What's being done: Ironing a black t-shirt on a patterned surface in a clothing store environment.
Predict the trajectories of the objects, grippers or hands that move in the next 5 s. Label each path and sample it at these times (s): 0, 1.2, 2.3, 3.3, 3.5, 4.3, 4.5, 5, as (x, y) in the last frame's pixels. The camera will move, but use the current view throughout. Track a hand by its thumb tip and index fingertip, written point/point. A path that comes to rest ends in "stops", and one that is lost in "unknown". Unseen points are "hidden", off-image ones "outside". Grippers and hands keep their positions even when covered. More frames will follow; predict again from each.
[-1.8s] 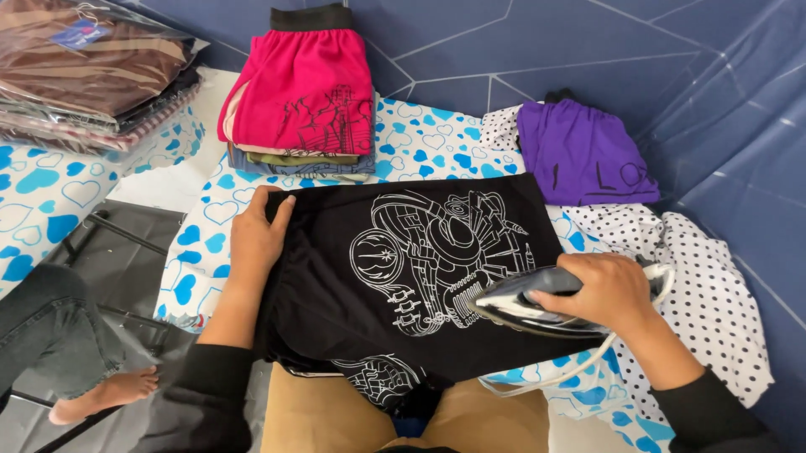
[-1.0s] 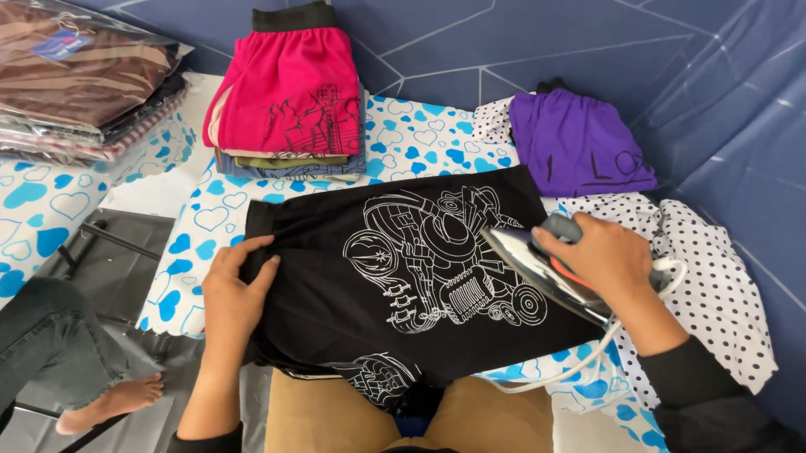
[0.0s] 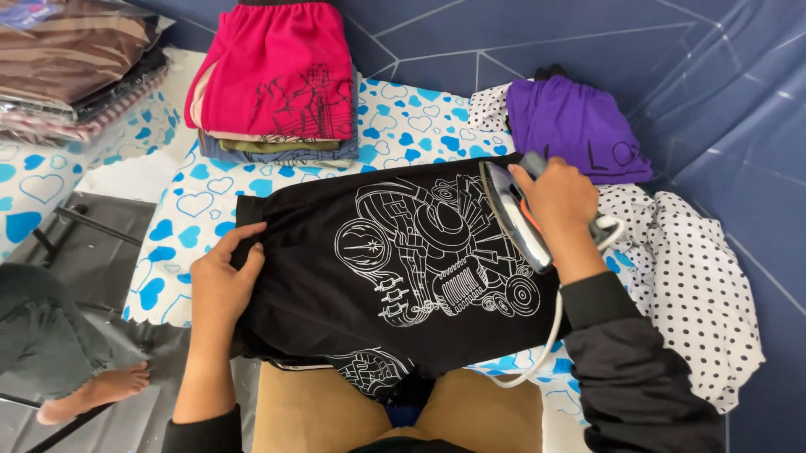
corded clothes iron: (525, 215) (525, 218) (530, 214) (514, 229) (511, 215) (506, 223) (505, 228) (502, 230)
right hand: (511, 167)/(551, 182) (520, 176)/(555, 180) (525, 175)/(562, 180) (503, 188)/(542, 195) (503, 174)/(538, 181) (493, 183)/(531, 192) (489, 188)/(530, 196) (476, 194)/(520, 201)

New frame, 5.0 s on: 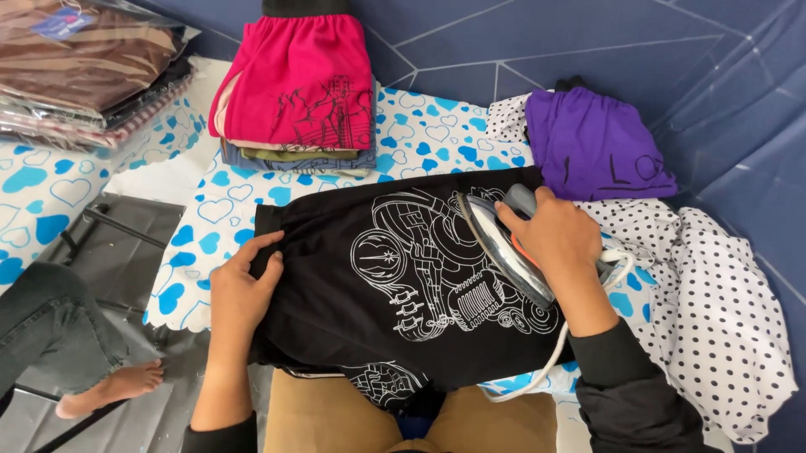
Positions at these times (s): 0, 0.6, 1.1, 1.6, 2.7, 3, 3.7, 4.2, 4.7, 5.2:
corded clothes iron: (519, 240) (517, 236) (511, 245) (499, 216) (477, 229) (465, 223) (385, 224) (391, 237) (458, 267) (525, 266)
black shorts with white print: (413, 277) (414, 278) (412, 280) (413, 280) (409, 282) (408, 282) (413, 283) (414, 288) (413, 246) (414, 271)
right hand: (494, 204)/(539, 212) (487, 200)/(534, 207) (480, 223)/(523, 216) (471, 186)/(512, 185) (451, 212)/(491, 200) (432, 199)/(471, 189) (341, 219)/(370, 196) (348, 235)/(380, 208) (420, 282)/(450, 250) (488, 257)/(533, 246)

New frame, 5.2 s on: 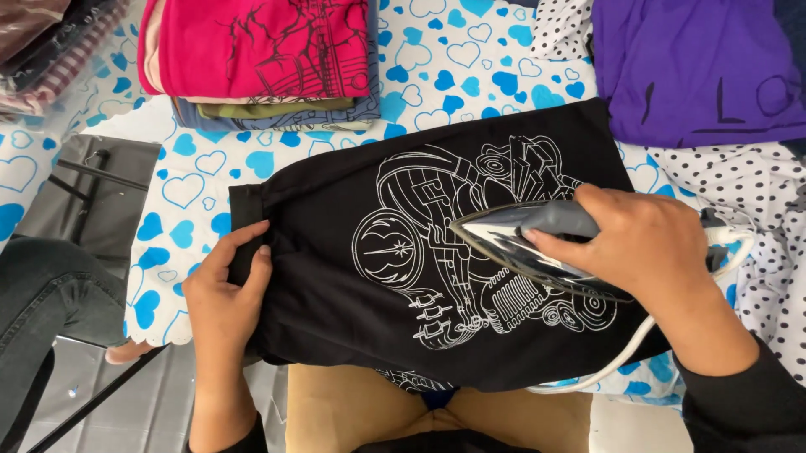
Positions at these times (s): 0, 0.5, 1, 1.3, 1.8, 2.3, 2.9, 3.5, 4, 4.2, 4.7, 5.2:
corded clothes iron: (579, 248) (602, 293) (572, 315) (542, 318) (484, 302) (422, 286) (390, 282) (462, 243) (403, 219) (396, 224) (387, 208) (486, 197)
black shorts with white print: (435, 254) (438, 252) (438, 255) (437, 257) (435, 250) (438, 220) (441, 264) (434, 287) (430, 278) (431, 276) (432, 272) (428, 262)
left hand: (261, 252)/(265, 229) (262, 250)/(265, 227) (257, 250)/(259, 225) (255, 250)/(257, 224) (254, 251)/(254, 224) (252, 252)/(252, 223) (257, 255)/(257, 225) (250, 202)/(259, 173) (250, 202)/(261, 177) (255, 204)/(263, 177) (265, 210)/(221, 156) (277, 183)/(271, 161)
right hand: (529, 235)/(591, 221) (563, 314)/(592, 279) (530, 335)/(567, 300) (501, 335)/(545, 302) (440, 316)/(487, 285) (373, 303)/(417, 260) (338, 286)/(382, 246) (420, 247)/(456, 201) (353, 207)/(395, 175) (348, 209)/(391, 174) (330, 193)/(372, 153) (439, 175)/(490, 146)

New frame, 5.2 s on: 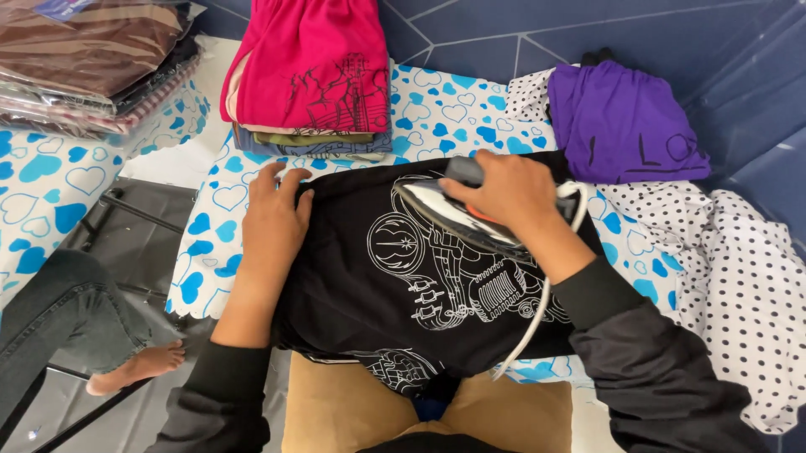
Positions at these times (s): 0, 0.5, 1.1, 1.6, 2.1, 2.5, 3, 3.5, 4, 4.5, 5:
corded clothes iron: (476, 208) (511, 198) (456, 197) (411, 193) (427, 199) (471, 200) (456, 193) (457, 196) (475, 192) (525, 206) (563, 219)
left hand: (309, 195)/(306, 177) (317, 192)/(312, 189) (313, 172)/(310, 170) (315, 171)/(314, 157) (311, 174)/(309, 162) (321, 172)/(313, 169) (321, 168)/(315, 166) (349, 191)/(352, 173) (349, 189)/(341, 168) (325, 187)/(307, 186) (315, 174)/(305, 173)
right hand: (441, 188)/(478, 172) (476, 175)/(515, 172) (421, 173)/(457, 166) (367, 172)/(401, 159) (390, 185)/(421, 163) (438, 177)/(475, 162) (421, 167)/(460, 156) (421, 171)/(460, 154) (444, 155)/(485, 154) (500, 164)/(544, 165) (542, 175)/(588, 181)

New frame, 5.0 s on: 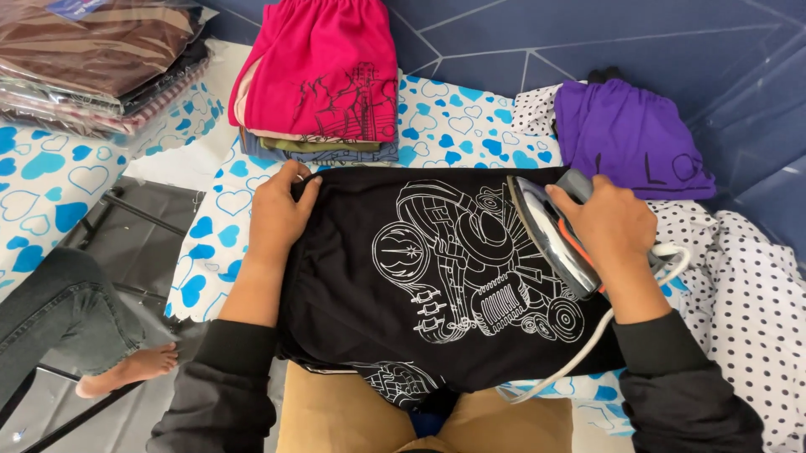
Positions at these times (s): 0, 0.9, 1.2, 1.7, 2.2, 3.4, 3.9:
corded clothes iron: (567, 234) (506, 210) (463, 205) (404, 201) (474, 210) (462, 250) (418, 232)
left hand: (318, 180)/(309, 179) (316, 176)/(307, 175) (317, 175)/(308, 176) (321, 179)/(312, 186) (316, 209)/(276, 190) (294, 204)/(255, 171) (300, 207)/(264, 173)
right hand: (547, 189)/(593, 197) (475, 188)/(506, 177) (432, 189)/(463, 177) (359, 187)/(389, 169) (441, 191)/(474, 175) (430, 251)/(460, 226) (383, 226)/(407, 196)

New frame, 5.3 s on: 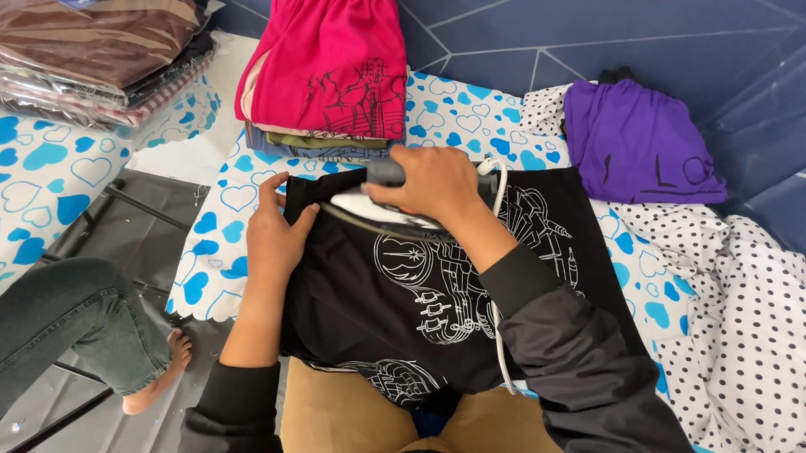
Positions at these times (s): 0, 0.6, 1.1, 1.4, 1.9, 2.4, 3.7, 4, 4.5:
corded clothes iron: (405, 200) (428, 220) (447, 233) (452, 230) (422, 228) (429, 217) (425, 253) (422, 220) (425, 218)
black shorts with white print: (437, 277) (435, 277) (435, 277) (436, 277) (436, 278) (437, 281) (439, 297) (439, 282) (438, 280)
left hand: (312, 211)/(283, 179) (314, 212)/(284, 179) (314, 211)/(285, 180) (314, 211)/(285, 179) (315, 211)/(283, 181) (309, 246)/(299, 218) (301, 250)/(308, 236) (305, 251)/(316, 243) (311, 236)/(318, 223)
right hand: (368, 193)/(398, 171) (394, 218)/(420, 189) (416, 231)/(442, 202) (422, 227)/(450, 203) (388, 222)/(418, 196) (391, 208)/(424, 186) (387, 252)/(414, 219) (384, 212)/(415, 184) (388, 209)/(417, 185)

